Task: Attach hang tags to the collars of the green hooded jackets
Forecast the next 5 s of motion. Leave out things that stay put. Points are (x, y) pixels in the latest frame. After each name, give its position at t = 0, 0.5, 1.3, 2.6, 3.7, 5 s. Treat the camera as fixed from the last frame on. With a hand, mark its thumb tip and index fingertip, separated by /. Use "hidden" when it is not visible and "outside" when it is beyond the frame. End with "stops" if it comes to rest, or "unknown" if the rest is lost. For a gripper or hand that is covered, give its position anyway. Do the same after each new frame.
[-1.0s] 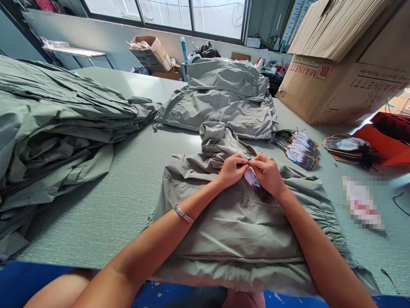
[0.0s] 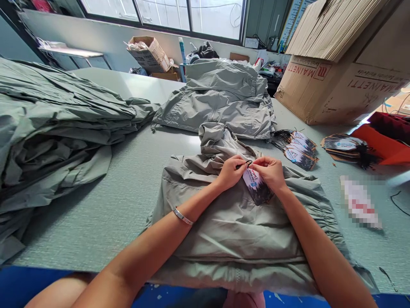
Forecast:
right hand: (247, 165)/(252, 165) (249, 164)/(247, 166) (250, 164)/(248, 166) (249, 167)/(249, 169) (249, 166)/(247, 167) (247, 170)/(245, 170)

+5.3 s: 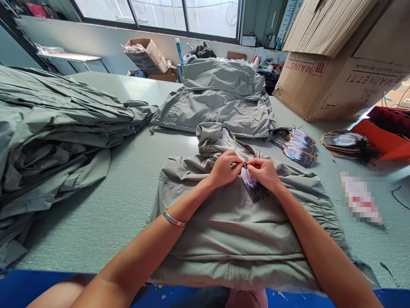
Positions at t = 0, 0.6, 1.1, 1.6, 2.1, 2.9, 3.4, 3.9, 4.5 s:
left hand: (241, 164)/(244, 167) (245, 164)/(245, 167) (245, 164)/(244, 167) (243, 163)/(242, 166) (245, 163)/(243, 167) (244, 161)/(246, 163) (249, 166)/(249, 167) stops
right hand: (245, 167)/(245, 168) (247, 166)/(246, 168) (245, 168)/(244, 168) (240, 171)/(244, 171) (238, 170)/(248, 176) (241, 168)/(245, 171) (246, 166)/(250, 165) (250, 159)/(252, 161) (252, 159)/(250, 158)

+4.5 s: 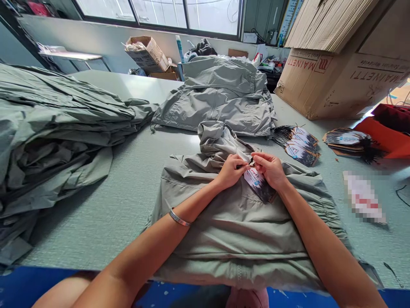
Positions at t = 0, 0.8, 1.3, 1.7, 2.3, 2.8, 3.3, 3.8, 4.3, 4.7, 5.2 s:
forest-print hang tag: (258, 184) (258, 184) (257, 184) (257, 184) (257, 185) (256, 186) (257, 188) (255, 190) (252, 192) (250, 192) (246, 191)
left hand: (250, 166)/(249, 170) (249, 168)/(251, 172) (250, 163)/(250, 166) (249, 165)/(250, 168) (250, 164)/(250, 170) (250, 166)/(248, 174) (250, 165)/(250, 171) (252, 168)/(250, 174) (250, 169)/(245, 178) (250, 168)/(247, 177) (250, 170)/(249, 171)
right hand: (253, 158)/(251, 157) (249, 161)/(251, 161) (248, 162)/(250, 159) (252, 158)/(254, 159) (253, 157)/(254, 160) (253, 156)/(255, 161) (249, 160)/(251, 166) (250, 164)/(254, 171) stops

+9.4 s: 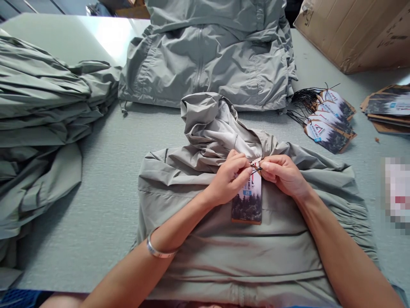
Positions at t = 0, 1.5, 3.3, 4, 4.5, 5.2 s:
green hooded jacket: (245, 222) (245, 222) (238, 232) (190, 252) outside (207, 40)
forest-print hang tag: (247, 199) (247, 197) (250, 188) (237, 112) hidden hidden
left hand: (252, 167)/(244, 178) (255, 171)/(245, 184) (158, 205)/(161, 202) outside outside outside
right hand: (260, 164)/(271, 178) (259, 167)/(269, 180) (292, 205)/(291, 199) (310, 147)/(305, 147) outside (171, 112)/(167, 109)

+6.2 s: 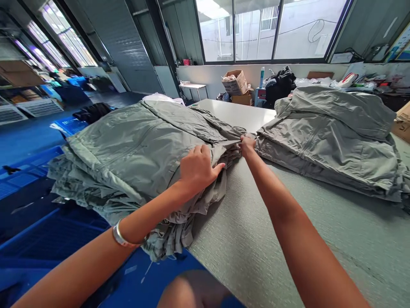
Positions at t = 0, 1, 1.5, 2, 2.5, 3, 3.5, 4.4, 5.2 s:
green hooded jacket: (151, 144) (286, 243) (327, 256) (356, 292) (345, 283) (352, 287) (368, 294) (381, 306) (388, 296)
left hand: (221, 164)/(208, 155) outside (334, 262)/(331, 238) (367, 233)/(372, 238) (339, 215)/(350, 204) (345, 220)/(353, 224) (341, 213)/(345, 216) (359, 219)/(359, 220) outside

